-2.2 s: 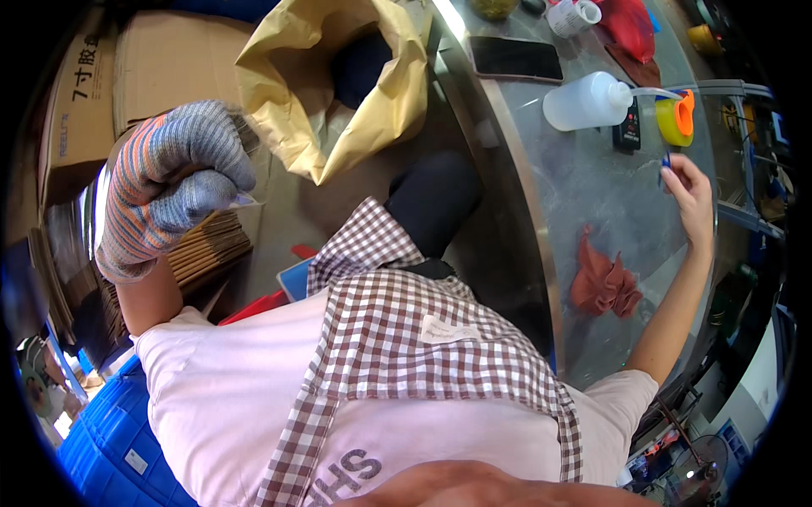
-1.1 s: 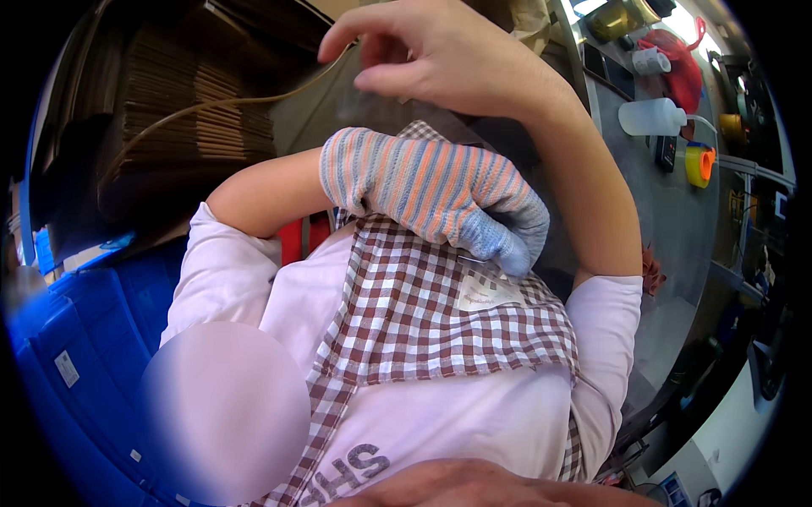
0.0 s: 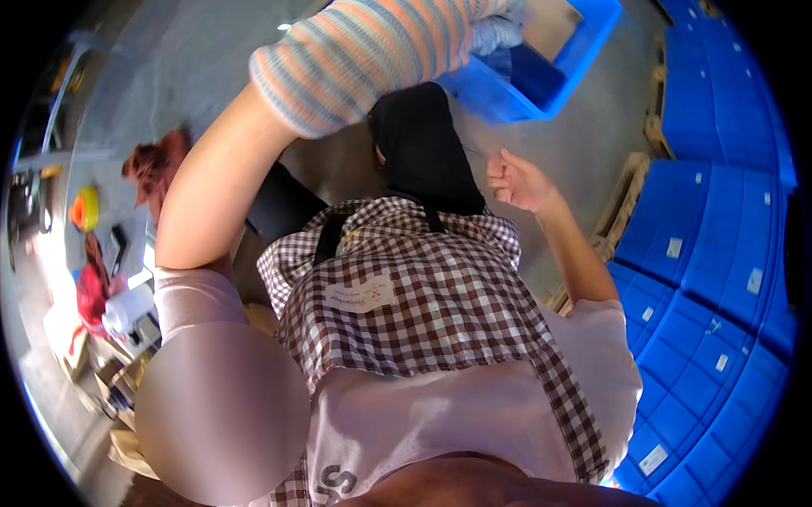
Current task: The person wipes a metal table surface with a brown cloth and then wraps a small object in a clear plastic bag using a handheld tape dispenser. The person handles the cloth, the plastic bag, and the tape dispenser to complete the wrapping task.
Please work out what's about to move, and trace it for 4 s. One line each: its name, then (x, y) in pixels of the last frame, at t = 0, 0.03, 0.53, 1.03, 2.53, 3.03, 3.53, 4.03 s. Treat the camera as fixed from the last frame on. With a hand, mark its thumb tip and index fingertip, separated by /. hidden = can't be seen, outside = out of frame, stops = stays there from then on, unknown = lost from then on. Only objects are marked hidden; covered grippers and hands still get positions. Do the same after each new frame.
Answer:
brown cloth bundle: (155, 167) (155, 167) (155, 167) (155, 167) (133, 222) (183, 164) (281, 99) (274, 133)
strip of clear tape: (495, 60) (492, 66) hidden hidden (456, 191) (316, 222) (315, 125) (334, 174)
left hand: (511, 36)/(496, 25) (507, 35)/(494, 25) (529, 101)/(523, 92) (528, 144)/(523, 141) (131, 230)/(117, 220) (189, 172)/(159, 154) (307, 145)/(277, 100) (288, 143)/(269, 116)
right hand: (506, 145)/(489, 162) (503, 148)/(488, 162) (486, 196)/(470, 193) (478, 193)/(466, 192) (440, 174)/(445, 164) (284, 217)/(292, 217) (328, 120)/(317, 129) (318, 164)/(315, 163)

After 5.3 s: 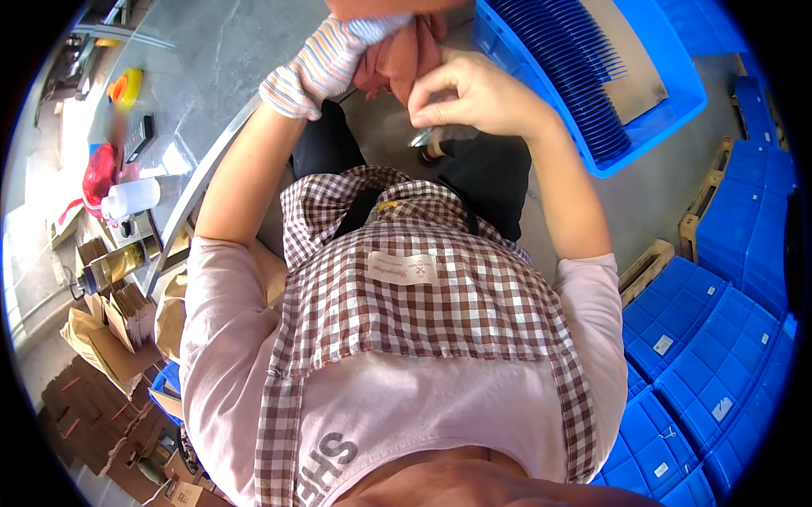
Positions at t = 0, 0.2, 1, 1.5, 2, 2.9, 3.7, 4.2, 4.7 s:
brown cloth bundle: (403, 38) (396, 34) (392, 26) (360, 27) (363, 24) (394, 31) (445, 21) (446, 22) (457, 21)
strip of clear tape: (439, 137) (486, 124) (445, 177) (414, 154) (482, 163) (479, 133) (495, 116) (496, 99) (500, 80)
left hand: (390, 18)/(408, 12) outside outside (352, 12)/outside outside outside (458, 7)/(493, 14) (456, 10)/outside (442, 38)/(457, 58)
right hand: (420, 122)/(419, 110) (479, 106)/(483, 109) (443, 152)/(444, 148) (408, 141)/(404, 130) (472, 140)/(471, 138) (479, 114)/(482, 107) (481, 96)/(478, 87) (485, 67)/(481, 60) (484, 52)/(479, 44)

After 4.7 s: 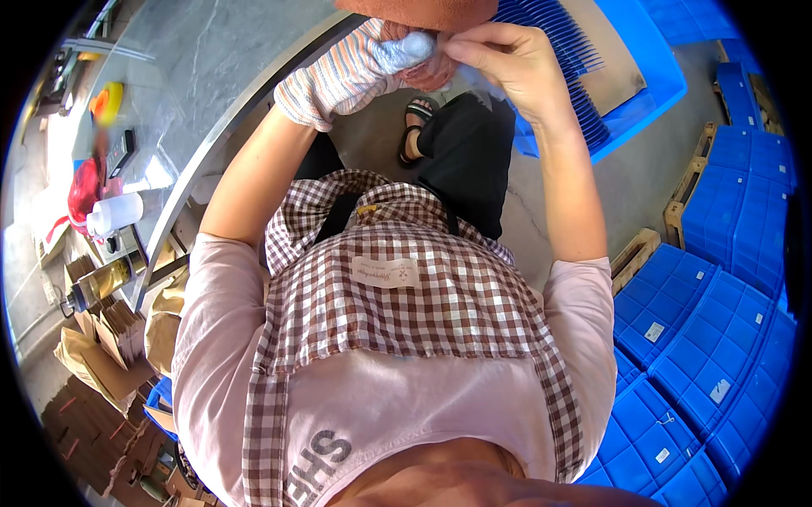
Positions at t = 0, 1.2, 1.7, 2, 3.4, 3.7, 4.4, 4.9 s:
brown cloth bundle: (425, 23) (403, 44) (424, 34) (431, 40) (431, 49) (423, 48) (415, 62) (422, 60)
strip of clear tape: (472, 79) (423, 147) (461, 81) (463, 83) (468, 160) (460, 130) (470, 117) (493, 105)
left hand: (410, 40)/(427, 59) outside (434, 37)/(450, 22) (432, 34)/(456, 22) (426, 34)/(452, 42) (431, 75)/(448, 73) (427, 42)/(445, 60) (428, 40)/(448, 64)
right hand: (454, 52)/(450, 44) (424, 134)/(431, 123) (455, 74)/(454, 70) (456, 61)/(452, 59) (455, 137)/(455, 131) (440, 111)/(433, 102) (474, 98)/(477, 96) (488, 79)/(491, 82)

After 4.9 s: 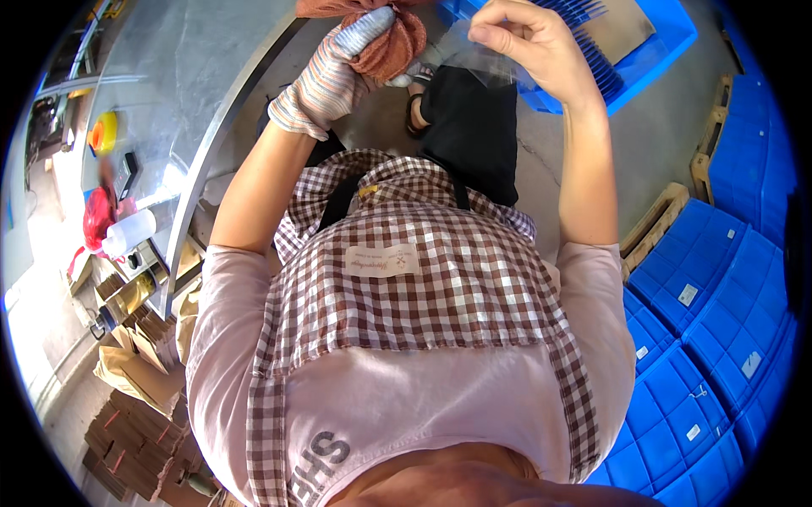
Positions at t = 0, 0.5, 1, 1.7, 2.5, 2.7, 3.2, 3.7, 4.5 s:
brown cloth bundle: (386, 28) (396, 38) (398, 37) (390, 33) (381, 42) (380, 42) (390, 49) (390, 31) (369, 22)
strip of clear tape: (477, 61) (444, 57) (448, 77) (434, 59) (417, 77) (424, 80) (421, 85) (439, 59) (400, 8)
left hand: (385, 5)/(418, 26) (388, 17)/(426, 39) (386, 7)/(443, 15) (382, 55)/(426, 30) (391, 61)/(404, 76) (401, 60)/(414, 78) (387, 60)/(406, 53) (394, 46)/(401, 50) (360, 24)/(384, 11)
right hand: (464, 34)/(470, 37) (431, 29)/(436, 32) (425, 51)/(429, 46) (415, 30)/(422, 32) (394, 43)/(414, 34) (395, 49)/(416, 36) (415, 54)/(427, 44) (486, 49)/(473, 36) (422, 46)/(427, 28)

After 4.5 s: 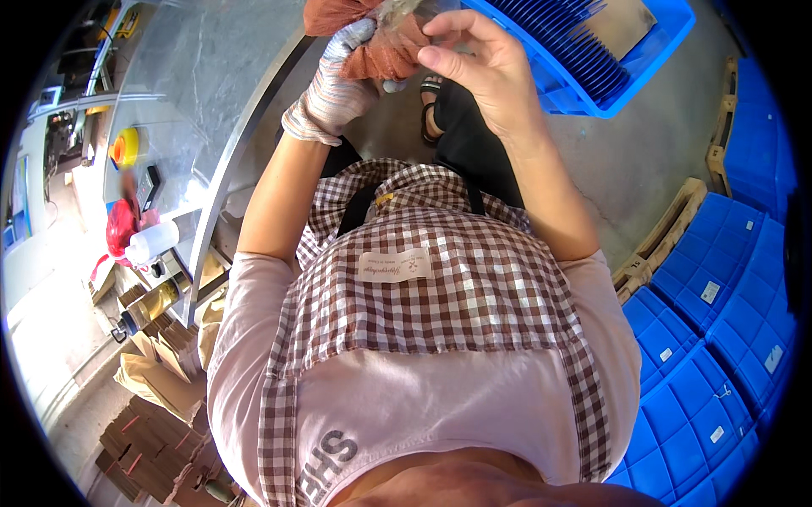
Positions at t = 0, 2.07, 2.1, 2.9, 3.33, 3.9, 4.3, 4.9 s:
brown cloth bundle: (376, 33) (392, 53) (393, 53) (389, 41) (408, 51) (419, 49) (407, 43) (419, 51)
strip of clear tape: (403, 18) (458, 57) (458, 58) (456, 12) (461, 35) (498, 46) (497, 51) (495, 57)
left hand: (367, 35)/(390, 22) (372, 44)/(397, 38) (370, 44)/(398, 46) (426, 89)/(422, 56) (412, 43)/(419, 27) (407, 50)/(439, 44) (417, 54)/(449, 66) (399, 46)/(446, 32)
right hand: (426, 53)/(429, 35) (503, 38)/(485, 14) (504, 41)/(486, 6) (443, 22)/(438, 5) (483, 42)/(483, 47) (552, 62)/(550, 36) (439, 82)/(428, 50) (501, 73)/(477, 18)

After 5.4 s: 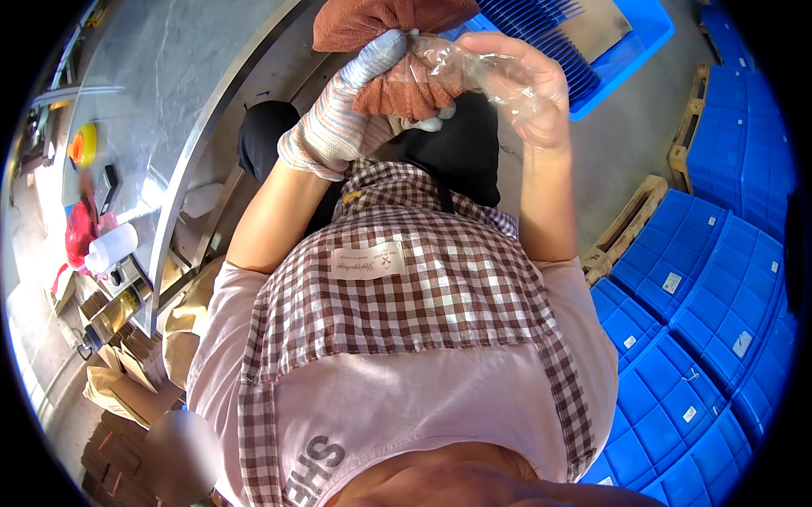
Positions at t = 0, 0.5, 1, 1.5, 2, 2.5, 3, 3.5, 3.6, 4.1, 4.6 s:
strip of clear tape: (476, 74) (495, 50) (471, 49) (495, 50) (466, 42) (458, 48) (483, 78) (455, 77) (479, 82) (471, 74) (475, 60)
left hand: (380, 30)/(441, 52) (387, 34)/(445, 45) (367, 42)/(424, 37) (368, 37)/(433, 44) (370, 34)/(434, 43) (368, 41)/(423, 43) (386, 46)/(416, 35) (385, 46)/(417, 49) (387, 49)/(423, 50) (379, 43)/(417, 38) (364, 56)/(404, 44)
right hand: (499, 87)/(470, 41) (494, 62)/(491, 43) (486, 62)/(494, 30) (509, 74)/(510, 62) (467, 80)/(472, 57) (490, 64)/(495, 51) (534, 113)/(504, 81) (539, 91)/(487, 89) (566, 126)/(481, 87) (482, 105)/(465, 62) (469, 74)/(456, 64)

